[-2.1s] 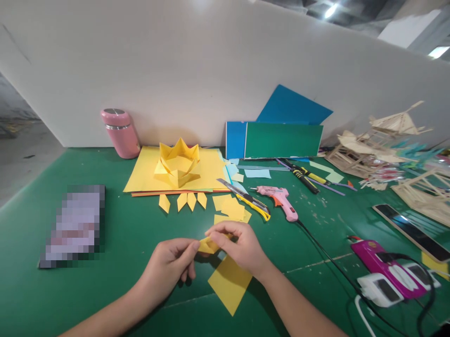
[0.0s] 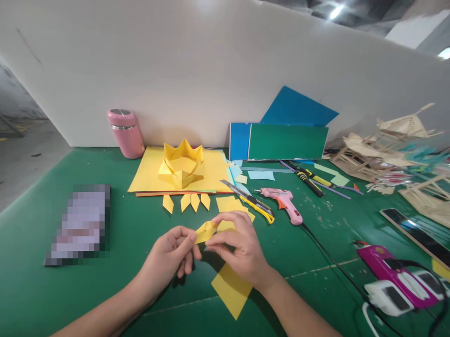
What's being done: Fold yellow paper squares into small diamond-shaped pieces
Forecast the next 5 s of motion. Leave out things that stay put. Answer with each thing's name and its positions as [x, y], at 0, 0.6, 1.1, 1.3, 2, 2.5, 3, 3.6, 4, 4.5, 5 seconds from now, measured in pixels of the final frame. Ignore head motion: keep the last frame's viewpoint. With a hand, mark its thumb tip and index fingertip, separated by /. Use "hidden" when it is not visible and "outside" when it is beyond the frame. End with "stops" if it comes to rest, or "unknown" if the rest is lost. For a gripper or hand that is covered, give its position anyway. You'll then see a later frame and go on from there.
folded yellow paper diamond: [205, 232] [207, 234] [208, 238] [210, 236] [209, 233] [210, 234] [212, 236] [212, 239] [211, 240] [221, 239] [219, 237]
left hand: [204, 232]/[195, 245] [211, 238]/[204, 243] [209, 241]/[207, 246] [212, 243]/[208, 252] [213, 244]/[210, 251] [210, 245]/[205, 256] [212, 249]/[205, 259] [211, 247]/[204, 257] [213, 247]/[205, 258] [213, 246]/[207, 260] [210, 244]/[204, 250]
right hand: [210, 239]/[209, 246] [213, 236]/[208, 241] [207, 244]/[202, 248] [208, 240]/[207, 247] [210, 238]/[210, 243] [211, 239]/[213, 225] [211, 242]/[214, 216] [208, 250]/[213, 215] [210, 244]/[217, 216] [207, 245]/[213, 221] [211, 238]/[217, 223]

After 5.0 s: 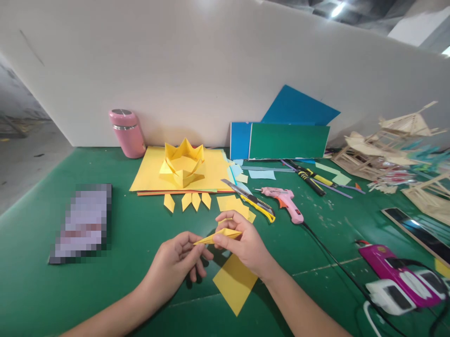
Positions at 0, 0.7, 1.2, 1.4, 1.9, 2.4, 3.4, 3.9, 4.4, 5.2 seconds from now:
folded yellow paper diamond: [220, 237] [221, 236] [220, 236] [220, 239] [222, 240] [219, 237] [177, 200] stops
yellow paper rectangle: [236, 283] [236, 283] [236, 283] [236, 283] [236, 283] [236, 283] [236, 283] [234, 290] [222, 270] [211, 247]
left hand: [211, 244]/[205, 250] [209, 237]/[202, 248] [207, 245]/[196, 246] [206, 243]/[194, 249] [212, 246]/[200, 256] [214, 248]/[201, 257] outside/[256, 323] [224, 329]/[252, 324] [226, 305]/[226, 284] [191, 257]/[212, 251]
right hand: [212, 237]/[218, 222] [213, 236]/[222, 224] [213, 236]/[222, 225] [211, 239]/[221, 227] [208, 245]/[219, 231] [210, 247]/[217, 226] [184, 200]/[177, 205] [168, 209]/[175, 212] [222, 229]/[214, 229] [229, 230]/[220, 229]

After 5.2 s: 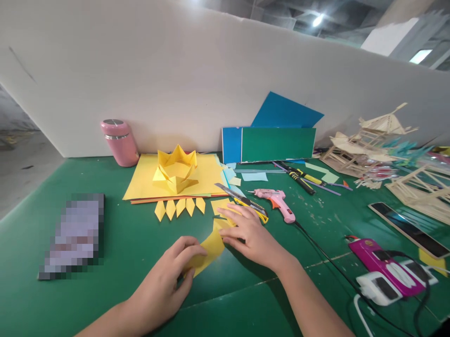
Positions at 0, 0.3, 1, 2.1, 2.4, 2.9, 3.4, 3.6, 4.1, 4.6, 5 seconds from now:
yellow paper rectangle: [205, 253] [204, 252] [202, 253] [206, 251] [205, 250] [207, 255] [208, 252] [208, 253] [206, 258] [207, 257] [212, 247]
small yellow paper scrap: [224, 226] [230, 218] [232, 214] stops
left hand: [186, 264]/[207, 257] [190, 259]/[199, 257] [201, 264]/[200, 252] [200, 256]/[198, 246] [196, 248]/[193, 242] [200, 251]/[198, 246] [201, 254]/[199, 247] [202, 255]/[200, 250] [199, 257]/[199, 262] [200, 258]/[198, 262] [194, 250]/[191, 246]
right hand: [224, 234]/[216, 234] [232, 225]/[218, 219] [207, 256]/[208, 258] [208, 248]/[216, 246] [210, 249]/[214, 243] [206, 249]/[206, 258] [210, 245]/[209, 255] [208, 248]/[208, 258] [203, 251]/[204, 262] [206, 249]/[206, 260] [215, 239]/[215, 249]

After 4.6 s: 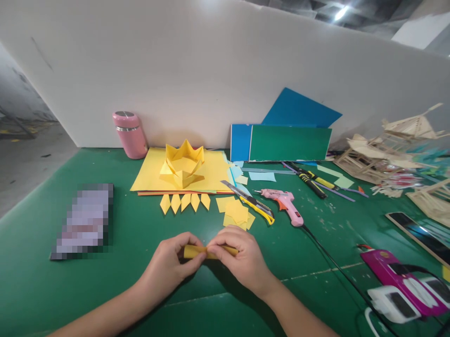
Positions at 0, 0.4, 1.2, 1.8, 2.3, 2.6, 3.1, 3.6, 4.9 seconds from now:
yellow paper rectangle: [210, 252] [215, 243] [209, 250] [204, 243] [209, 250] [207, 260] [208, 252] [205, 249] [215, 244]
left hand: [203, 252]/[200, 256] [197, 244]/[194, 240] [201, 252]/[203, 245] [194, 245]/[193, 235] [199, 253]/[201, 245] [197, 254]/[198, 268] [195, 253]/[191, 261] [199, 250]/[198, 248] [195, 236]/[186, 230]
right hand: [209, 244]/[209, 255] [219, 235]/[218, 245] [210, 258]/[207, 238] [224, 246]/[226, 224] [215, 255]/[213, 230] [218, 251]/[209, 251] [222, 247]/[217, 252] [215, 252]/[217, 247] [217, 256]/[216, 246]

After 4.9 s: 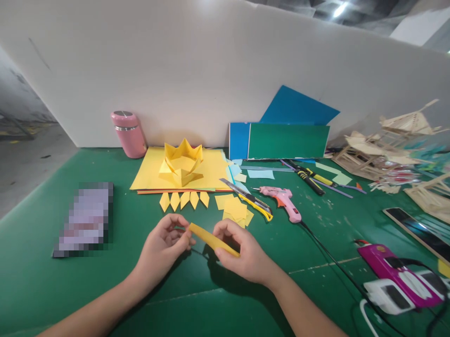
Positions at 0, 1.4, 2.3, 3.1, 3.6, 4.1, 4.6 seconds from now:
yellow paper rectangle: [214, 241] [219, 260] [220, 263] stops
left hand: [194, 232]/[185, 227] [214, 273]/[221, 266] [207, 261]/[212, 255] [208, 264]/[212, 256] [209, 266]/[214, 243] [209, 267]/[211, 248] [207, 268]/[212, 247]
right hand: [215, 252]/[214, 242] [220, 237]/[209, 225] [215, 235]/[211, 243] [216, 239]/[212, 246] stops

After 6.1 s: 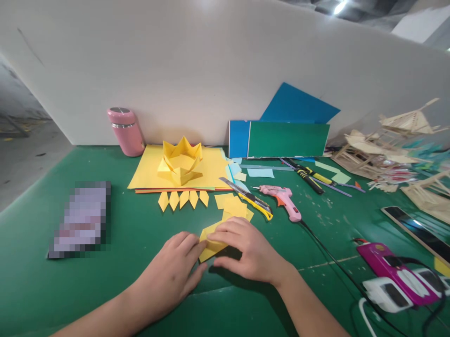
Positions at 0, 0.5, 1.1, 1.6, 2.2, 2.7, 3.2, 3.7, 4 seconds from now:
left hand: [203, 261]/[207, 254] [190, 254]/[205, 261] [202, 253]/[205, 263] [198, 250]/[202, 256] [204, 255]/[202, 267] [203, 265]/[204, 272] [202, 264]/[204, 273] [198, 251]/[201, 259] [198, 251]/[201, 256]
right hand: [214, 254]/[207, 242] [222, 237]/[212, 248] [207, 263]/[213, 266] [208, 253]/[219, 260] [208, 255]/[216, 258] [212, 252]/[211, 258] [225, 256]/[218, 270] [212, 257]/[210, 262] [212, 253]/[213, 261]

